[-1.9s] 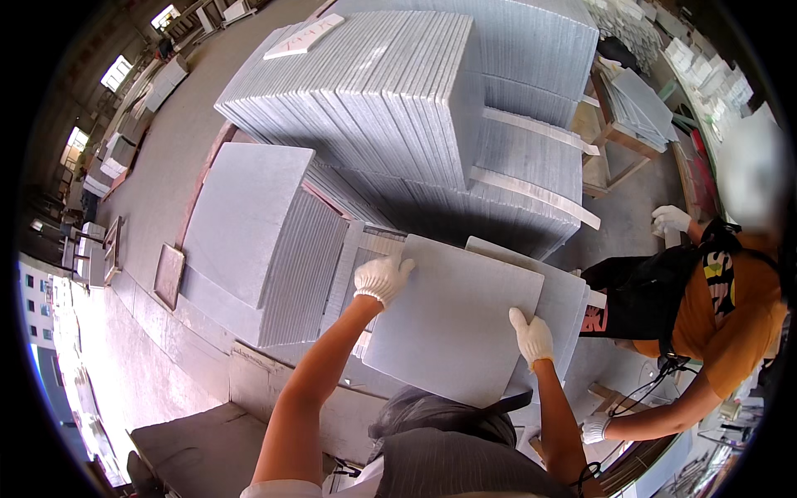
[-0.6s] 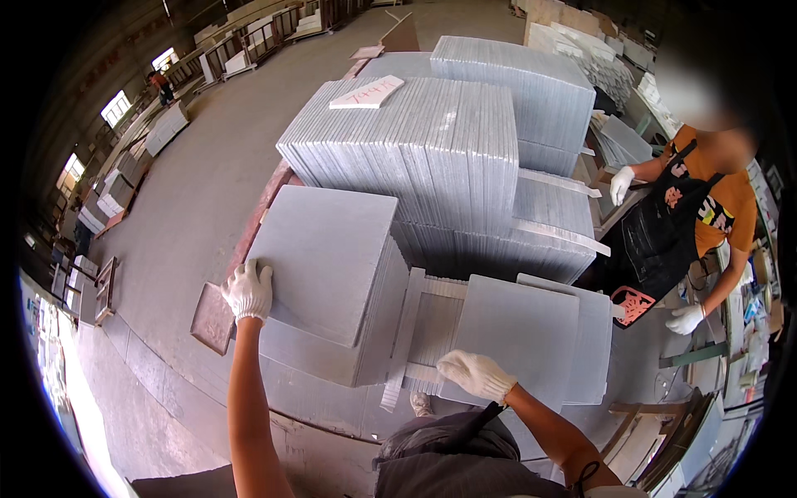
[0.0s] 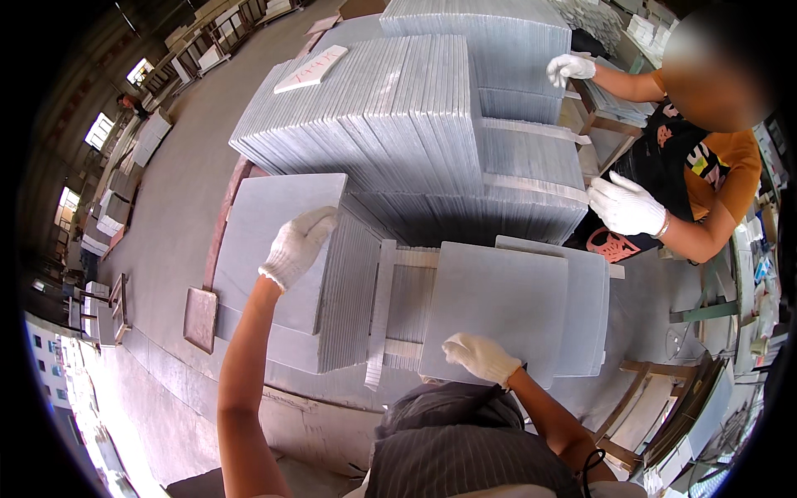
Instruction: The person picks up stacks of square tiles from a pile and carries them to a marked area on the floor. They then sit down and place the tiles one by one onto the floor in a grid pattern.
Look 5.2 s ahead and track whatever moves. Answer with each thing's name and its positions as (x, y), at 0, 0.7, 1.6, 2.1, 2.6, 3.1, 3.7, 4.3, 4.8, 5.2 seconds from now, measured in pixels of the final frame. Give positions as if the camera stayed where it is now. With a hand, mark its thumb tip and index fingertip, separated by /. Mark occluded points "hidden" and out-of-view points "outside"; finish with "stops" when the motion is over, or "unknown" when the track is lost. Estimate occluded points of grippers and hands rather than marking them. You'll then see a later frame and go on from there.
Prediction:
left hand: (335, 228)/(334, 216) (488, 295)/(487, 280) (498, 336)/(491, 332) (491, 332)/(488, 327) (490, 329)/(488, 325) (427, 320)/(423, 314) (421, 342)/(412, 333) (416, 335)/(405, 320) (426, 345)/(415, 322) (446, 350)/(423, 320)
right hand: (450, 345)/(452, 355) (505, 316)/(500, 328) (512, 309)/(497, 320) (515, 305)/(501, 315) (511, 307)/(497, 320) (567, 347)/(549, 353) (501, 397)/(490, 395) (495, 409)/(487, 409) (561, 381)/(570, 373) (548, 368)/(561, 361)

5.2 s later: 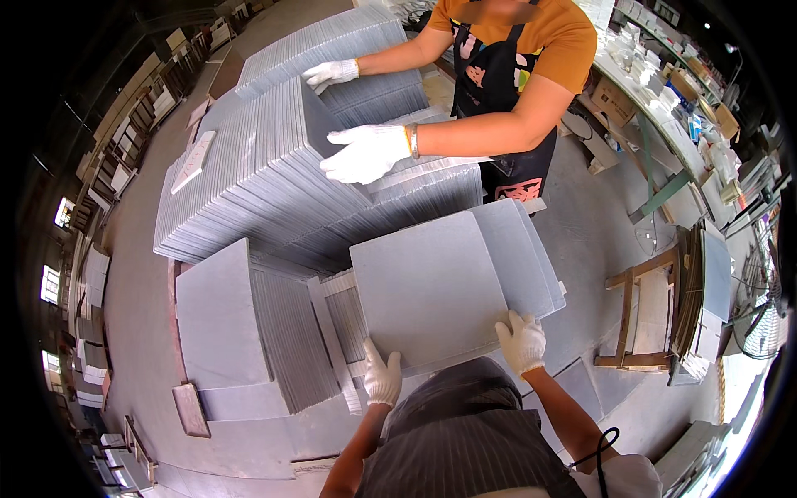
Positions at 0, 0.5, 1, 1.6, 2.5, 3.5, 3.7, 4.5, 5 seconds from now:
left hand: (397, 355)/(365, 338) (399, 362)/(365, 349) (396, 360)/(361, 349) (372, 353)/(365, 347) (375, 356)/(347, 345) (401, 360)/(375, 346) (401, 361)/(375, 349) (394, 364)/(367, 355) (395, 366)/(368, 356)
right hand: (501, 327)/(512, 314) (500, 327)/(508, 316) (504, 313)/(506, 309) (524, 297)/(514, 300) (519, 317)/(525, 304) (497, 303)/(509, 287) (496, 302)/(508, 286) (497, 313)/(506, 296) (507, 307)/(506, 298)

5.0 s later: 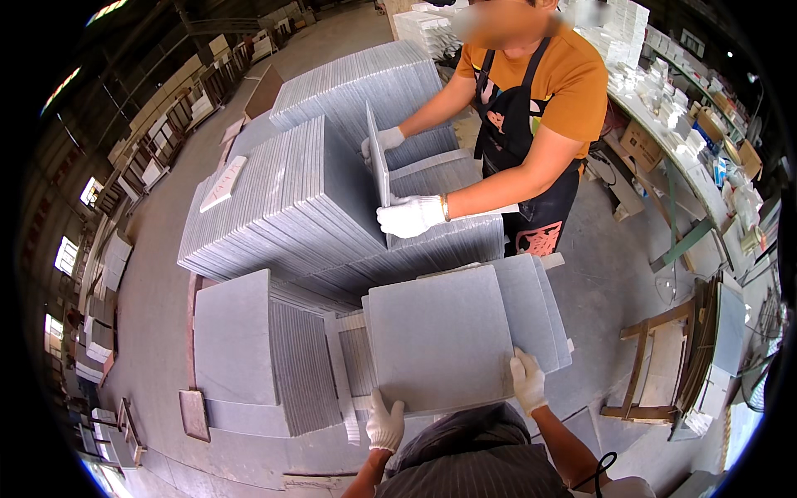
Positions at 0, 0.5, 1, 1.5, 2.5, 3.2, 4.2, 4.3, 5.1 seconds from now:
stack of gray square tiles: (441, 341) (443, 349) (443, 349) (444, 336) (444, 340) (440, 340) (438, 343) (440, 344) (436, 374)
left hand: (400, 403)/(376, 390) (394, 398)/(378, 387) (353, 394)/(345, 384) (406, 375)/(386, 358) (443, 314)/(415, 295) (379, 291)/(368, 281) (386, 292)/(386, 297) (385, 293)/(386, 298) (360, 332)/(361, 329)
right hand: (516, 360)/(517, 351) (528, 357)/(526, 349) (551, 384)/(548, 382) (517, 369)/(529, 354) (509, 390)/(519, 370) (518, 385)/(509, 390) (502, 379)/(501, 384) (502, 379)/(502, 384) (508, 394)/(517, 390)

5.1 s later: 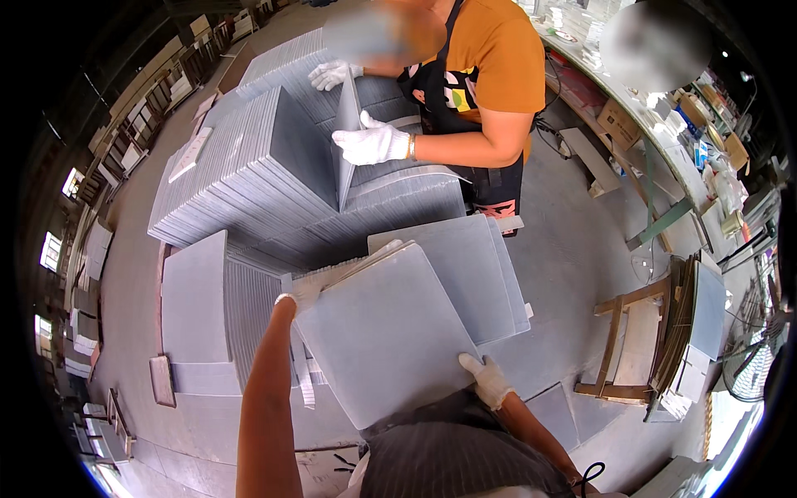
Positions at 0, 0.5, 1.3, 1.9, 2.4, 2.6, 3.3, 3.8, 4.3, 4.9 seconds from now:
stack of gray square tiles: (387, 334) (395, 419) outside outside (246, 488) (231, 485) (182, 456) (152, 419) (134, 379) (110, 330)
left hand: (316, 292)/(318, 291) (314, 418)/(316, 423) outside outside outside outside (175, 478)/(185, 483) (144, 435)/(153, 442) (121, 389)/(128, 395) (102, 345)/(107, 351)
right hand: (461, 358)/(474, 356) (467, 396)/(465, 394) (323, 483)/(343, 466) (290, 460)/(302, 444) (240, 455)/(254, 447) (229, 454)/(239, 450) (172, 427)/(184, 420) (147, 393)/(155, 393) (141, 358)/(148, 353) (110, 310)/(118, 313)

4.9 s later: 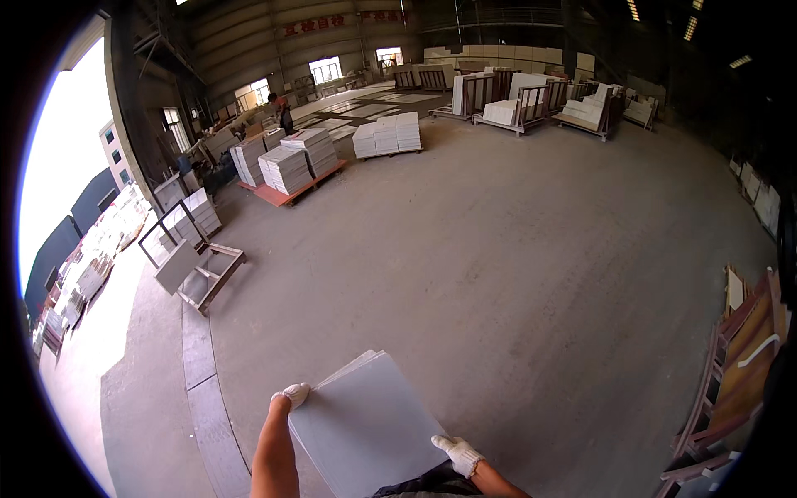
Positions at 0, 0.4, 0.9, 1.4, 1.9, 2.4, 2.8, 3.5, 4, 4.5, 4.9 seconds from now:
stack of gray square tiles: (369, 426) (402, 328) (435, 232) (452, 188) (458, 154) (458, 139) (461, 129) (455, 113) (452, 105) (447, 103) (443, 99)
left hand: (305, 389)/(301, 396) (357, 292)/(352, 302) (395, 214)/(389, 225) (426, 174)/(421, 182) (432, 147)/(428, 154) (438, 132)/(434, 138) (440, 123)/(436, 129) (438, 110)/(435, 114) (435, 104)/(433, 107) (433, 99)/(431, 103) (429, 98)/(427, 102)
right hand: (431, 437)/(433, 439) (459, 336)/(467, 334) (482, 229)/(482, 244) (488, 186)/(488, 200) (487, 149)/(489, 161) (483, 136)/(484, 145) (481, 126)/(483, 134) (473, 109)/(474, 116) (468, 101)/(469, 107) (462, 101)/(462, 106) (456, 95)/(456, 99)

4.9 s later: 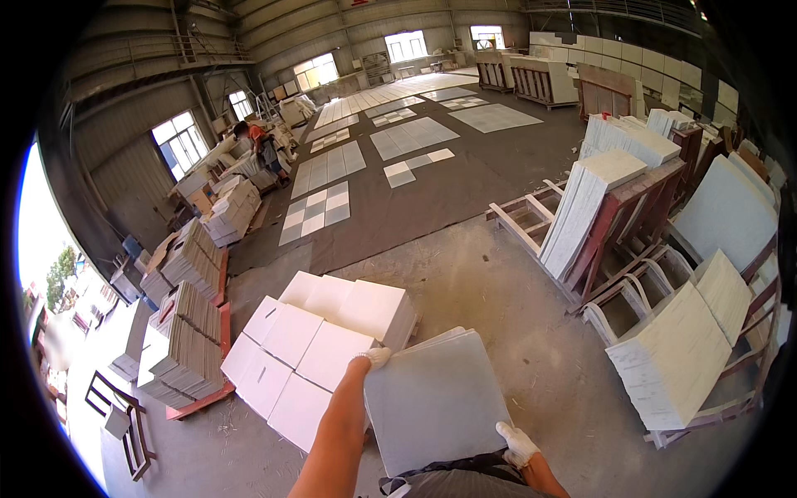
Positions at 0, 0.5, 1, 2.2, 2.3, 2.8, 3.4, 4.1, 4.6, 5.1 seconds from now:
stack of gray square tiles: (435, 401) (432, 305) (426, 235) (412, 165) (413, 163) (420, 147) (435, 128) (449, 118) (462, 114) (471, 113)
left hand: (383, 354)/(379, 357) (382, 277)/(378, 288) (388, 213)/(383, 226) (386, 156)/(383, 166) (388, 153)/(384, 162) (397, 140)/(393, 147) (416, 120)/(412, 127) (438, 112)/(435, 119) (447, 107)/(443, 115) (454, 107)/(450, 115)
right hand: (496, 424)/(491, 425) (493, 303)/(492, 313) (472, 234)/(470, 244) (443, 161)/(443, 170) (443, 159)/(442, 168) (447, 144)/(446, 151) (458, 125)/(456, 132) (468, 115)/(467, 121) (482, 112)/(481, 117) (490, 111)/(490, 117)

